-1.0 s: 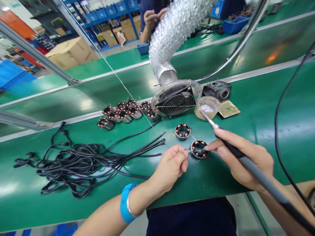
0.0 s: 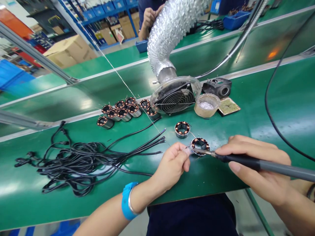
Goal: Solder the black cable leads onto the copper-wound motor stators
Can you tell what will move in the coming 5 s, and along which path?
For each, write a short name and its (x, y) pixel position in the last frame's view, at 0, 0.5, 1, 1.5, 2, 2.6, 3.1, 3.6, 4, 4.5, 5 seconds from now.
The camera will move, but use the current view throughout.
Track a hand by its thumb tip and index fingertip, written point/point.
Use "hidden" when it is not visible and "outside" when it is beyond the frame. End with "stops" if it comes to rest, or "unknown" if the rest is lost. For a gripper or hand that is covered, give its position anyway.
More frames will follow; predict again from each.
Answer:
soldering iron with grey and black handle: (253, 163) (255, 162) (241, 161) (228, 161) (218, 161) (219, 164) (227, 167) (219, 157) (249, 168) (257, 171) (256, 183)
left hand: (193, 148)/(187, 155) (191, 148)/(187, 156) (191, 148)/(187, 156) (193, 149)/(187, 157) (194, 158)/(190, 161) (193, 154)/(188, 163) (198, 151)/(189, 162) (193, 145)/(186, 156) (192, 147)/(187, 157) stops

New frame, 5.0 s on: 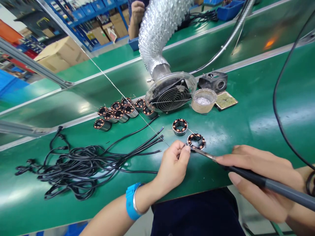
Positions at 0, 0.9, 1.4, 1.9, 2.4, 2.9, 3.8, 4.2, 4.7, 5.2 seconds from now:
soldering iron with grey and black handle: (253, 177) (251, 172) (254, 172) (255, 172) (253, 172) (255, 166) (228, 137) (207, 148) (214, 146) (214, 150)
black power cable: (142, 172) (141, 171) (142, 171) (141, 171) (141, 171) (142, 171) (140, 172) (128, 178) (117, 177) (115, 175)
right hand: (232, 167)/(217, 163) (233, 167)/(219, 162) (236, 167)/(223, 161) (237, 166)/(223, 160) (235, 164)/(222, 159) (237, 159)/(225, 153) (210, 132)/(207, 128) (196, 147)/(191, 145) (196, 147)/(195, 143) (196, 150)/(194, 146)

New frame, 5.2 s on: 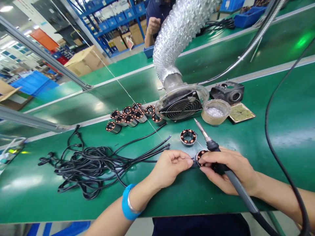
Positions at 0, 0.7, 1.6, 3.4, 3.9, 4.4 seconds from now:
soldering iron with grey and black handle: (225, 169) (216, 170) (226, 153) hidden hidden (222, 156)
copper-wound motor stator: (204, 159) (206, 164) (218, 198) stops
copper-wound motor stator: (188, 138) (188, 138) (201, 154) hidden hidden (204, 161)
black power cable: (121, 182) (135, 187) (167, 195) (151, 193) (105, 233) (163, 210)
left hand: (198, 162)/(192, 164) (193, 169)/(193, 174) (192, 150)/(195, 145) (114, 162)/(126, 152) (23, 190)/(49, 176) (160, 147)/(159, 145)
right hand: (205, 166)/(203, 162) (202, 163)/(196, 163) (209, 160)/(206, 145) unknown

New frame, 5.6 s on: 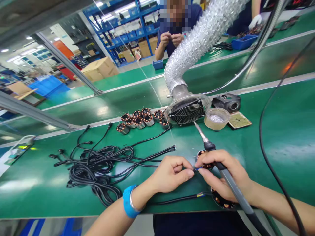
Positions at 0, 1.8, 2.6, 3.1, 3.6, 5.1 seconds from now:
soldering iron with grey and black handle: (221, 168) (223, 150) hidden hidden (223, 156) hidden
black power cable: (148, 165) (147, 167) (152, 168) (157, 168) (149, 169) (154, 167)
left hand: (195, 173)/(191, 175) (194, 161)/(195, 164) (199, 166)/(200, 165) (202, 165)/(205, 160) (196, 171)/(198, 170) (199, 181)/(200, 186)
right hand: (201, 169)/(200, 163) (201, 155)/(205, 146) unknown

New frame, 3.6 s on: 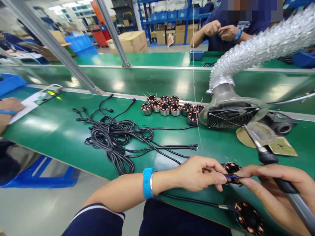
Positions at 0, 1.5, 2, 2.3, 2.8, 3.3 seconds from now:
soldering iron with grey and black handle: (281, 180) hidden hidden hidden outside (307, 159)
black power cable: (170, 157) (174, 157) (174, 158) (173, 157) (167, 151) (166, 152)
left hand: (236, 182)/(227, 180) (229, 192)/(227, 197) (230, 193)/(225, 195) (230, 193)/(224, 194) (213, 150)/(208, 149) (214, 148)/(207, 146)

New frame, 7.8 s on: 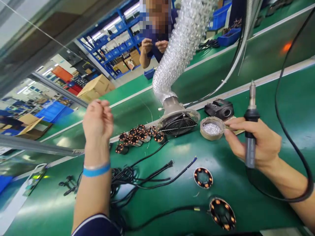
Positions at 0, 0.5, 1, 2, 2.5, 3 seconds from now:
soldering iron with grey and black handle: (251, 131) (224, 163) (215, 169) (215, 173) (215, 175) (206, 183)
black power cable: (165, 184) (152, 185) (149, 192) stops
thin solder wire: (54, 39) (146, 123) stops
left hand: (101, 103)/(103, 103) (193, 159)/(191, 157) (181, 172)/(184, 174) (184, 172)/(186, 177) stops
right hand: (224, 131)/(229, 128) (199, 156)/(201, 161) (197, 164)/(194, 163) (197, 168)/(193, 168) (197, 170)/(193, 169) (194, 174)/(186, 178)

